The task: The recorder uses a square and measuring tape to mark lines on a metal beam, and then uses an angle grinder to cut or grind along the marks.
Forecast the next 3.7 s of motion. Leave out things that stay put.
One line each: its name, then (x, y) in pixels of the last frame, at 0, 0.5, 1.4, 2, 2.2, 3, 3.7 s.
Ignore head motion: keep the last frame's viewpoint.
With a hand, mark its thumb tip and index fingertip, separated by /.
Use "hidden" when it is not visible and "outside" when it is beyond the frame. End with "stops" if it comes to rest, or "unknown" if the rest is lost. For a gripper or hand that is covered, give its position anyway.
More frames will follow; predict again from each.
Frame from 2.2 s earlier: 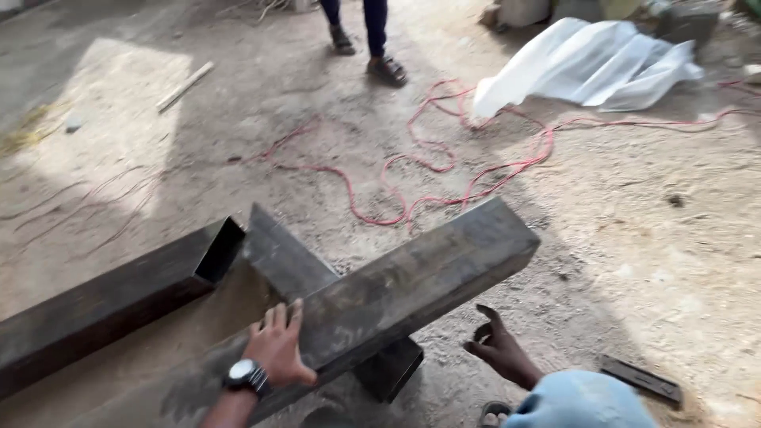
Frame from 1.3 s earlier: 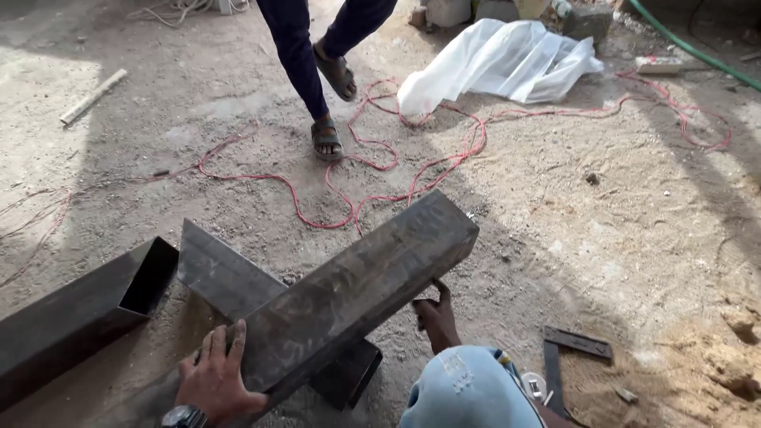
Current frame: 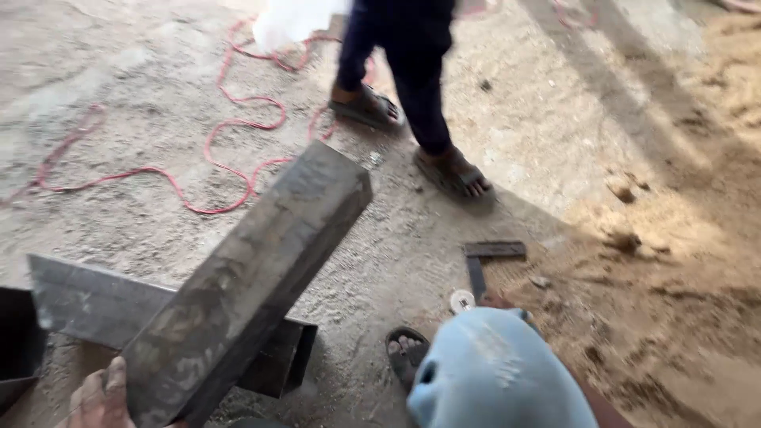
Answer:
white and green tape measure: (461, 302) (445, 283) (417, 250) (196, 390) (203, 410) (195, 414) (200, 408)
left hand: (170, 411)/(116, 365) (211, 422)/(145, 357) (441, 309)/(395, 243) (222, 378)/(211, 359) (213, 397)/(206, 398) (213, 399)/(201, 394) (215, 397)/(204, 392)
right hand: (476, 308)/(475, 300) (476, 313)/(468, 298) (417, 239)/(421, 239) (403, 157)/(402, 165) (392, 162)/(392, 169) (356, 229)/(355, 223) (354, 227)/(355, 221)

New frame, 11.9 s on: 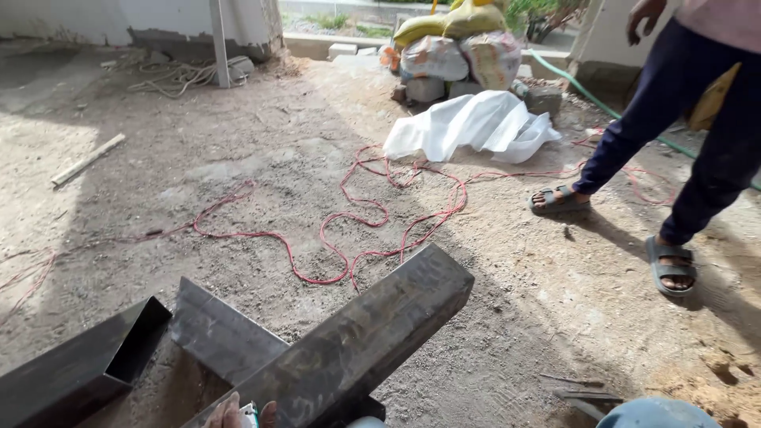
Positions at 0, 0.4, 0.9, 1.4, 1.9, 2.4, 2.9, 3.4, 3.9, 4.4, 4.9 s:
metal try square: hidden (653, 321) (447, 273) (360, 258) (387, 282) (394, 282) (395, 285) (396, 286) (394, 280) stops
right hand: (678, 388)/(682, 397) (661, 318)/(660, 328) (458, 260)/(454, 276) (570, 147)/(508, 170) (485, 216)/(473, 218) (479, 225)/(470, 223) (475, 226)/(468, 223) (465, 231)/(460, 225) (456, 256)/(453, 249) (413, 240)/(413, 238) (411, 238)/(410, 236)

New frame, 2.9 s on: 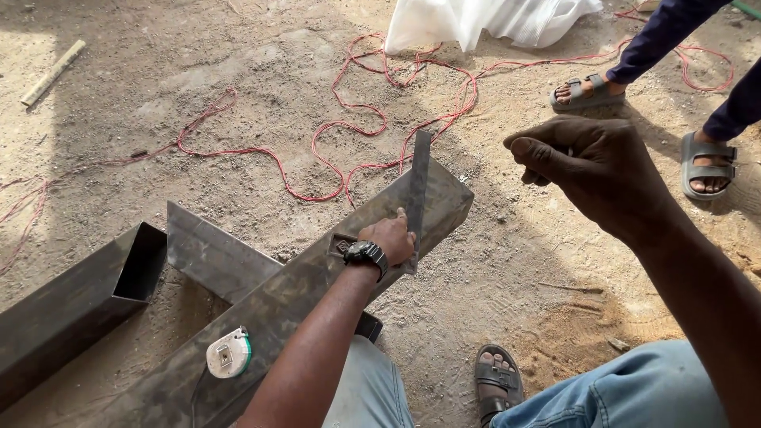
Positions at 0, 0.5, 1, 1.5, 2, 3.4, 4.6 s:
right hand: (523, 147)/(512, 141) (508, 154)/(501, 145) (490, 179)/(487, 170) (438, 156)/(438, 153) (435, 153)/(435, 151) (423, 227)/(431, 237) (482, 341)/(481, 348)

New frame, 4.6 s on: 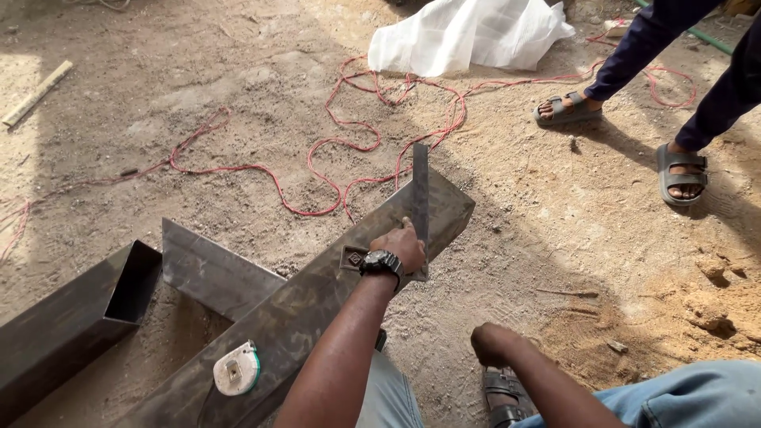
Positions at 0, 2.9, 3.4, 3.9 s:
white and green tape measure: (237, 370) hidden hidden (254, 347)
metal try square: (421, 216) hidden hidden (521, 301)

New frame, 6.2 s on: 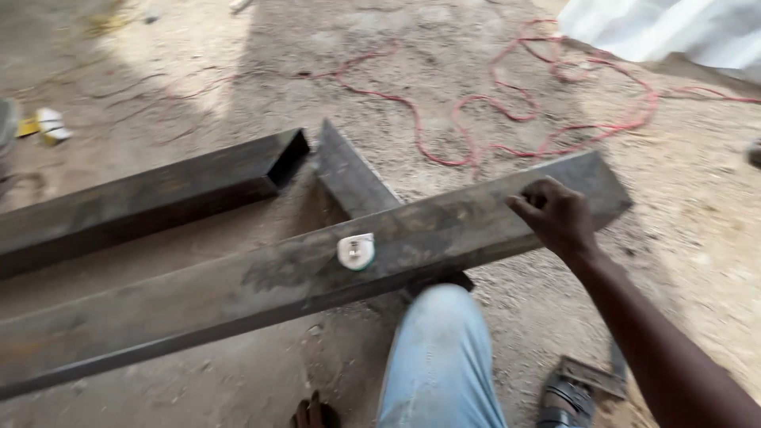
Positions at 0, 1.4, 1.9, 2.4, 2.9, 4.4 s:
white and green tape measure: (356, 251) (335, 271) (337, 273) (341, 274) (341, 276) (367, 252)
metal try square: (611, 371) (611, 371) (611, 371) (611, 371) (611, 371) (619, 337)
left hand: (327, 403)/(314, 385) (348, 267)/(341, 266) (347, 274)/(340, 270) (349, 274)/(342, 269) (349, 275)/(341, 270) (394, 259)/(371, 232)
right hand: (509, 202)/(528, 197) (602, 187)/(597, 196) (587, 198)/(591, 191) (544, 214)/(547, 210) (545, 216)/(545, 215) (557, 337)/(572, 337)

